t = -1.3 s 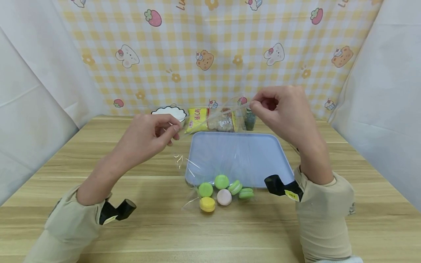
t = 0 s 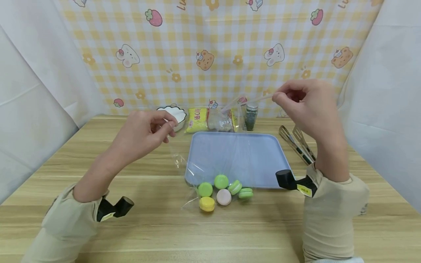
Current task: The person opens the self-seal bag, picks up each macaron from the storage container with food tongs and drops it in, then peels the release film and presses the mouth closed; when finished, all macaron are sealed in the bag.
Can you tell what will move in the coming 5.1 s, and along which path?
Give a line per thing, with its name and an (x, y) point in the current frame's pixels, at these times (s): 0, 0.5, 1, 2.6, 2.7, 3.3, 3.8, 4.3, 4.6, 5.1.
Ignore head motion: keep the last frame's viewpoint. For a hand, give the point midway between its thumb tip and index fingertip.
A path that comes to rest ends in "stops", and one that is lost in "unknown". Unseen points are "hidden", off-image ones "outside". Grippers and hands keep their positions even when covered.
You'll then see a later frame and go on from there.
thin release film strip: (249, 102) (262, 97) (275, 93) hidden (334, 111) hidden hidden hidden hidden hidden
right hand: (276, 95) (288, 91) (304, 86) unknown

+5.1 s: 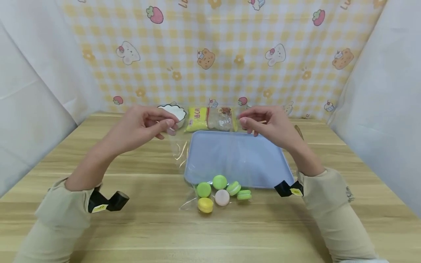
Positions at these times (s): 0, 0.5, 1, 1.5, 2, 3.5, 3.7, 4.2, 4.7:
left hand: (171, 124) (172, 126) (171, 123) (169, 124) (168, 121) (166, 128) (161, 129) (158, 129) (159, 132)
right hand: (239, 120) (246, 125) (259, 125) (254, 118) (256, 120) (263, 122) (262, 122) (261, 124) (259, 126)

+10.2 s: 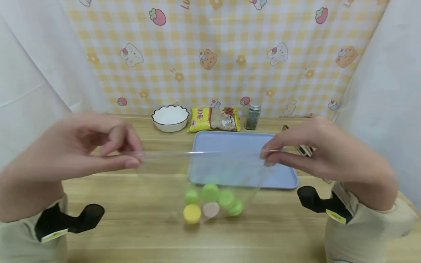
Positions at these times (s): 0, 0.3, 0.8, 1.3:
clear self-seal bag of macarons: (207, 184) (168, 201) (153, 174) (156, 172)
right hand: (265, 158) (213, 148) (189, 141) (186, 141)

